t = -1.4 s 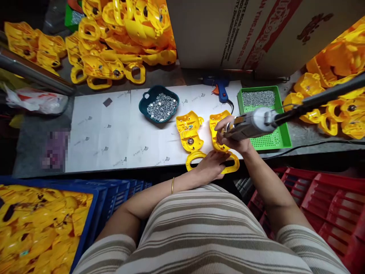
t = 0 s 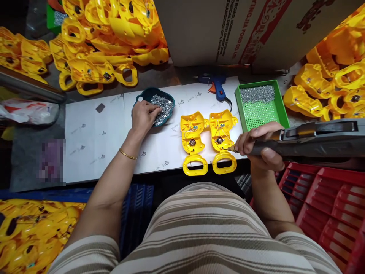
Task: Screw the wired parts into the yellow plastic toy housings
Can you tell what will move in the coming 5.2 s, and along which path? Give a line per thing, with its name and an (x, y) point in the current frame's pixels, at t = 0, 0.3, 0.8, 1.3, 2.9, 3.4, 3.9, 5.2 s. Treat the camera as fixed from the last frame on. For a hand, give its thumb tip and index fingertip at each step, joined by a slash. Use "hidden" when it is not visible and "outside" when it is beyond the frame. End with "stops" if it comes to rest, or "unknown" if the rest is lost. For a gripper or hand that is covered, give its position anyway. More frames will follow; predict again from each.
grey electric screwdriver: (311, 140) (301, 142) (281, 149) (279, 147) (243, 126) (234, 127) (225, 128) (263, 142)
left hand: (160, 107)/(159, 107) (197, 147)/(195, 145) (207, 159)/(205, 156) (207, 158)/(206, 156) (202, 155)/(186, 137) (202, 155)/(187, 136) (201, 154)/(187, 138) (201, 153)/(200, 150)
right hand: (263, 153)/(256, 137) (260, 151)/(251, 138) (246, 161)/(237, 146) (245, 157)/(237, 143) (209, 141)/(205, 127) unknown

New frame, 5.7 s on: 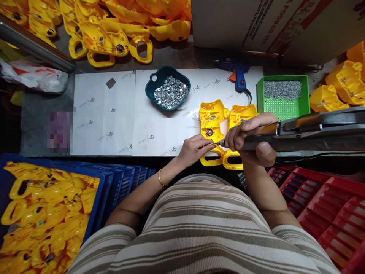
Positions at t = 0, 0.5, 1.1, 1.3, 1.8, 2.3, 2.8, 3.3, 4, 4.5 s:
grey electric screwdriver: (302, 135) (297, 134) (275, 118) (262, 115) (249, 122) (315, 117) outside outside stops
blue hot glue gun: (238, 72) (238, 72) (238, 72) (238, 72) (238, 72) (238, 72) (238, 72) (238, 72) (241, 61) (253, 141)
yellow plastic toy housing: (212, 130) (212, 130) (211, 130) (210, 130) (210, 130) (210, 131) (211, 127) (196, 121) (186, 117) (193, 117)
yellow plastic toy housing: (238, 126) (238, 126) (238, 126) (238, 126) (238, 126) (238, 126) (255, 140) (223, 143) (192, 144) (196, 147)
left hand: (214, 146)/(214, 144) (215, 147)/(214, 142) (214, 144)/(201, 126) (213, 143)/(201, 126) (212, 142)/(203, 130) (210, 143)/(202, 127) (221, 173)/(239, 157) (188, 159)/(198, 151) (156, 151)/(171, 147) (215, 151)/(207, 125)
right hand: (257, 149)/(249, 132) (253, 149)/(238, 130) (231, 130)/(224, 119) (225, 131)/(220, 118) (211, 137)/(214, 130) (245, 139)/(237, 121) (330, 136)/(334, 129) (294, 159)/(302, 149) (234, 83)/(242, 76) (243, 153)/(242, 143)

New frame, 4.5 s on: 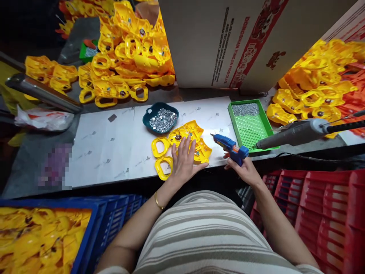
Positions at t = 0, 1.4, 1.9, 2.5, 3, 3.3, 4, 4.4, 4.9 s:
blue hot glue gun: (233, 148) (234, 154) (235, 154) (239, 144) (228, 131) (226, 129) stops
left hand: (206, 163)/(196, 141) (211, 162)/(204, 138) (211, 162)/(204, 138) (210, 160)/(201, 136) (207, 135)/(197, 118) stops
right hand: (227, 159)/(226, 152) (231, 165)/(231, 169) (231, 165)/(233, 171) (237, 156)/(230, 158) (225, 139)/(223, 140) (222, 137)/(221, 139) (221, 139)/(222, 145) (220, 139)/(224, 145) (222, 137)/(224, 143)

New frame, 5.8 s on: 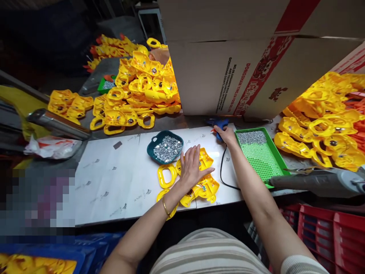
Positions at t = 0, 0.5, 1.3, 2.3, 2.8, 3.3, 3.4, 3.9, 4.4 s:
left hand: (213, 168)/(200, 146) (195, 191)/(181, 168) (195, 192)/(184, 173) (204, 156)/(203, 158) (206, 157)/(205, 159) (204, 156)/(204, 158) (204, 154)/(203, 157) (209, 156)/(207, 146) (210, 153)/(208, 148)
right hand: (214, 126)/(219, 133) (219, 178)/(213, 177) (191, 146)/(190, 145) (215, 153)/(211, 151) (212, 156)/(207, 156) (204, 154)/(205, 160) (204, 154)/(205, 158) (207, 153)/(206, 155) (206, 151)/(206, 153)

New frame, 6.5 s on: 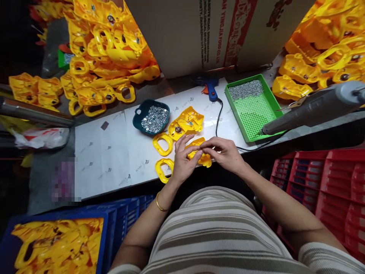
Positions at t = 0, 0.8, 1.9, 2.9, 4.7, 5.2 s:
yellow plastic toy housing: (187, 158) (188, 158) (186, 167) (182, 145) hidden hidden
left hand: (201, 150)/(201, 149) (205, 150)/(205, 150) (202, 160)/(204, 160) (180, 139)/(179, 128) unknown
right hand: (203, 149)/(198, 149) (214, 151)/(209, 146) (203, 156)/(202, 155) (199, 130)/(196, 128) unknown

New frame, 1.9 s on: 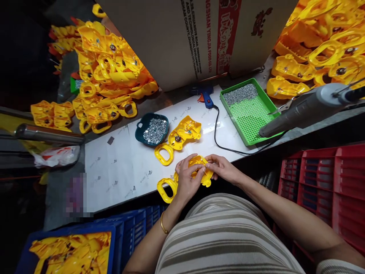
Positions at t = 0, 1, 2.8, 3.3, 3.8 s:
yellow plastic toy housing: (187, 176) (181, 155) hidden hidden hidden
left hand: (203, 168)/(205, 167) (179, 150)/(177, 139) unknown
right hand: (203, 165)/(203, 163) (196, 140)/(194, 137) unknown

